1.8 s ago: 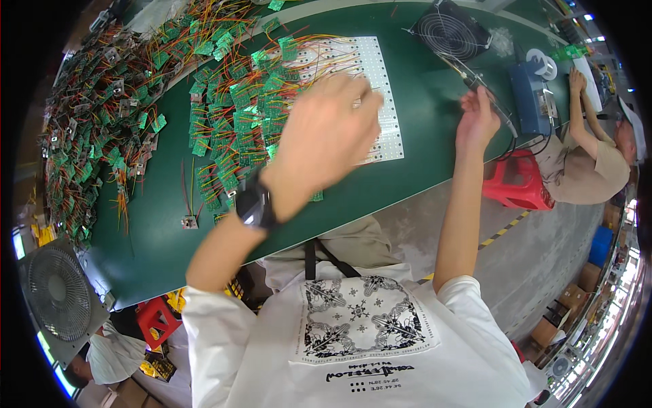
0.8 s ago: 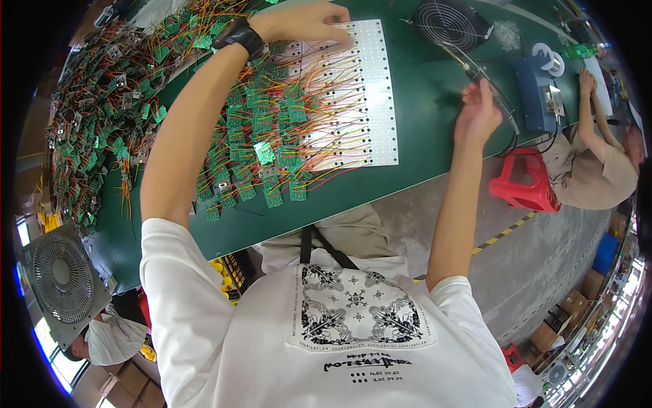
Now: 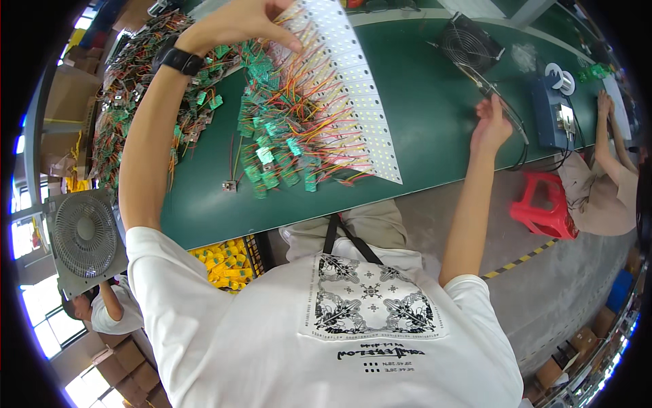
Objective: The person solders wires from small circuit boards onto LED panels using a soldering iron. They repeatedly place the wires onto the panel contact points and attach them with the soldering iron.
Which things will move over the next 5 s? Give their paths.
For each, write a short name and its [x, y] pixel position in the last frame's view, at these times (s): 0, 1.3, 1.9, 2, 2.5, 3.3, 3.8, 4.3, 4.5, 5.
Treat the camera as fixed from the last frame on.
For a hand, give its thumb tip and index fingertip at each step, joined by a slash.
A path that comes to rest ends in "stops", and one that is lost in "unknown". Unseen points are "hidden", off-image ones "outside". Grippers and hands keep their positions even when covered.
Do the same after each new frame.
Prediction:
white LED panel with wired green circuit boards: [324, 102] [108, 147] [69, 139] [78, 129] [124, 112] hidden hidden hidden hidden hidden
soldering iron: [491, 92] [488, 95] [500, 107] [502, 107] [504, 112] [481, 109] [474, 116] stops
left hand: [301, 49]/[299, 39] [84, 198]/[75, 196] [50, 162]/[48, 163] [58, 145]/[55, 146] [98, 127]/[99, 128] [344, 51]/[346, 53] [467, 24]/[458, 0] [466, 19]/[463, 3] [455, 11]/outside [455, 8]/[462, 0]
right hand: [495, 97]/[493, 95] [493, 97]/[490, 94] [505, 114]/[504, 109] [509, 116]/[507, 111] [511, 120]/[509, 115] [478, 107]/[479, 105] [473, 111]/[476, 109] stops

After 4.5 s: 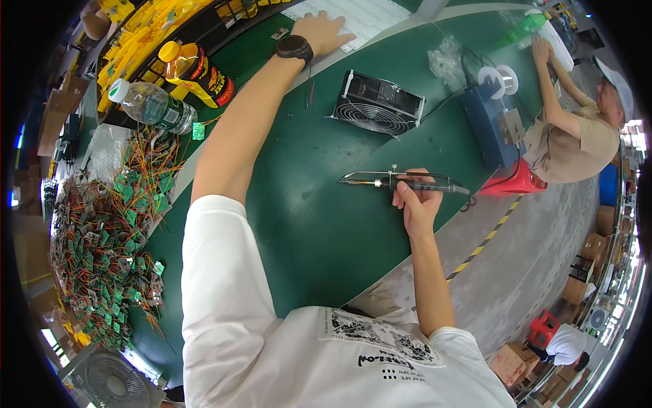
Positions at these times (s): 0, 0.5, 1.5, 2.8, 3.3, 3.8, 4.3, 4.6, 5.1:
soldering iron: [403, 183] [404, 184] [405, 183] [380, 202] stops
bare white LED panel: [351, 17] [352, 21] [359, 18] [345, 15] [344, 16] [365, 13] [432, 146] [331, 246] [263, 268]
left hand: [352, 36]/[340, 19] [351, 36]/[357, 21] [341, 16]/[339, 7] [295, 10]/outside outside outside [313, 37]/[316, 36] [227, 323]/[213, 310] [249, 308]/[226, 299]
right hand: [399, 183]/[404, 175] [400, 183]/[405, 175] [395, 182]/[398, 174] [366, 13]/[364, 17] [366, 19]/[362, 20] [443, 12]/[435, 5] [498, 202]/[501, 178] [392, 266]/[393, 243] [315, 287]/[316, 291]

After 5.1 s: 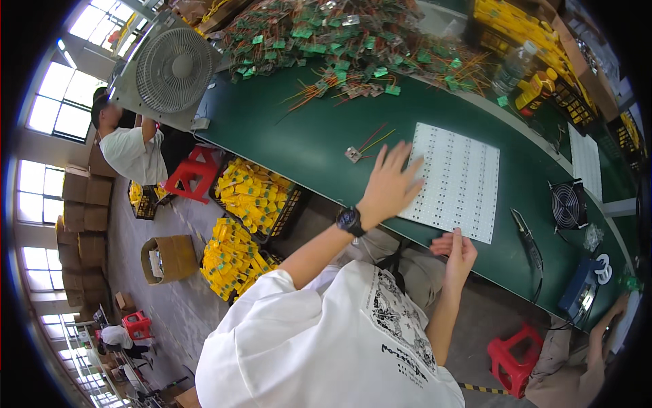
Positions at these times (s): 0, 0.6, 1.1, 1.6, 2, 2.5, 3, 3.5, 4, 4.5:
soldering iron: [530, 243] [530, 243] [530, 243] [530, 243] [530, 243] [532, 246] [536, 247] [531, 253] [557, 303] [591, 266]
bare white LED panel: [453, 182] [445, 179] [444, 179] [444, 179] [444, 180] [444, 180] [444, 180] [444, 180] [448, 189] [467, 214]
small green circuit board with wires: [354, 154] [354, 154] [354, 154] [354, 154] [354, 154] [367, 142] [351, 149] [387, 186] [422, 178] [445, 203]
small green circuit board with wires: [392, 90] [392, 90] [396, 88] [375, 110] stops
left hand: [419, 181]/[422, 158] [372, 109]/[363, 92] [394, 81]/[390, 71] [374, 101]/[373, 90] [372, 95]/[370, 79] [377, 138]/[375, 128] [354, 147]/[358, 141] [395, 176]/[398, 177] [430, 175]/[435, 170] [453, 201]/[461, 193]
right hand: [460, 229]/[449, 234] [449, 235]/[441, 247] [445, 236]/[439, 247] [444, 237]/[437, 247] [512, 258]/[508, 250] [545, 255]/[534, 258] [543, 252]/[538, 256] [535, 258]/[536, 259] [558, 316]/[555, 312] [592, 280]/[582, 279]

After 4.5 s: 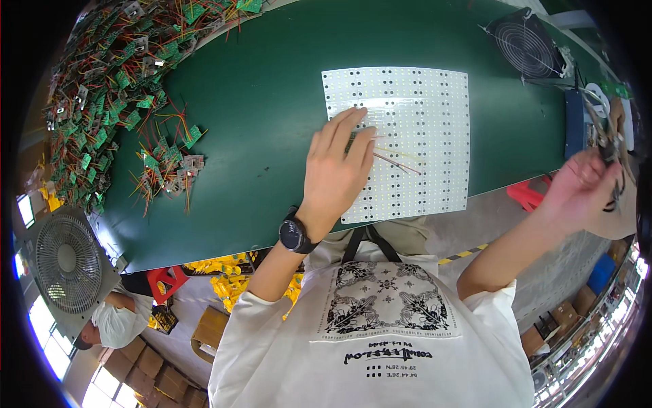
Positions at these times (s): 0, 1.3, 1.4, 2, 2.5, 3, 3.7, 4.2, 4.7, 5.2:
soldering iron: [608, 148] [538, 115] [534, 115] [535, 111] [518, 42] [464, 39] [472, 40] [472, 40] [468, 43] [463, 42]
bare white LED panel: [399, 143] [396, 122] [395, 122] [420, 129] [445, 137] [436, 139] stops
small green circuit board with wires: [362, 149] [341, 173] [338, 172] [366, 147] [402, 137] [389, 142] [363, 99] [330, 77] hidden hidden
left hand: [369, 147]/[372, 132] [371, 159]/[336, 114] [364, 162]/[330, 116] [394, 154]/[375, 89] [423, 155]/[420, 91] [404, 138]/[407, 129] [369, 86]/[369, 77] [349, 60]/[356, 55] [363, 62]/[365, 58] [375, 78]/[375, 72]
right hand: [615, 170]/[602, 171] [547, 128]/[543, 123] [545, 126]/[540, 123] [544, 123]/[540, 119] [534, 52]/[527, 50] [469, 35]/[466, 33] [477, 37]/[479, 35] [475, 39]/[472, 37] [471, 41]/[470, 38] [469, 46]/[469, 40]

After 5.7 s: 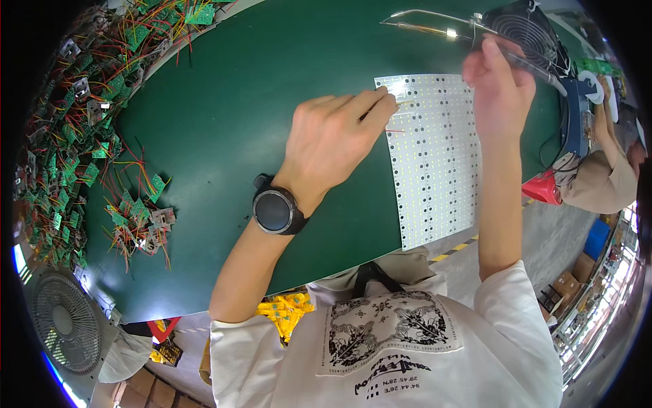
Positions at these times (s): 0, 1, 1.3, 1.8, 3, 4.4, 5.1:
soldering iron: [484, 43] [467, 73] [464, 78] [464, 81] [462, 81] [471, 64] [464, 84]
small green circuit board with wires: hidden hidden hidden hidden hidden [269, 112] [272, 131]
left hand: [377, 113]/[382, 103] [355, 100]/[357, 99] [355, 103]/[355, 95] [353, 99]/[353, 93] unknown
right hand: [487, 46]/[483, 36] [477, 71]/[470, 61] [476, 76]/[471, 61] [476, 83]/[469, 64] [473, 83]/[467, 65] [484, 63]/[475, 56] [474, 84]/[468, 70]

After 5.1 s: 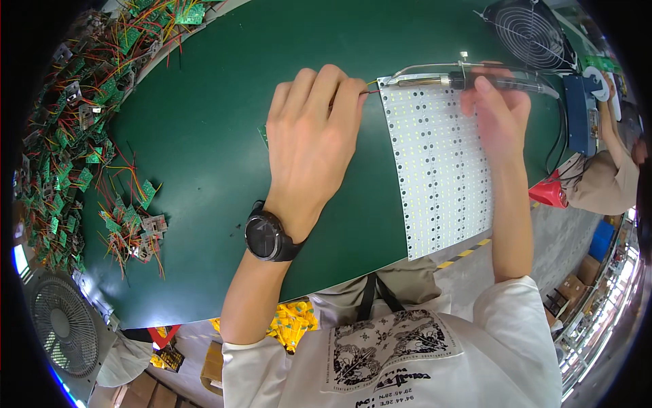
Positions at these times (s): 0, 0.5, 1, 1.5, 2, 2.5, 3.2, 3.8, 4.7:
soldering iron: [469, 81] [465, 82] [466, 81] [475, 73] [467, 60] [472, 59] [468, 59] [468, 59] [474, 64]
small green circuit board with wires: [266, 134] [267, 132] [269, 130] [270, 128] [278, 113] [273, 126] stops
small green circuit board with wires: [147, 194] [147, 194] [147, 194] [147, 194] [147, 194] [147, 194] [157, 171] [169, 215] [316, 173]
right hand: [479, 80]/[472, 65] [476, 83]/[469, 66] [477, 82]/[470, 66] [490, 74]/[482, 60] [477, 61]/[469, 54] [475, 56]/[466, 48] [475, 57]/[467, 52] [477, 57]/[468, 51] [479, 63]/[472, 56]

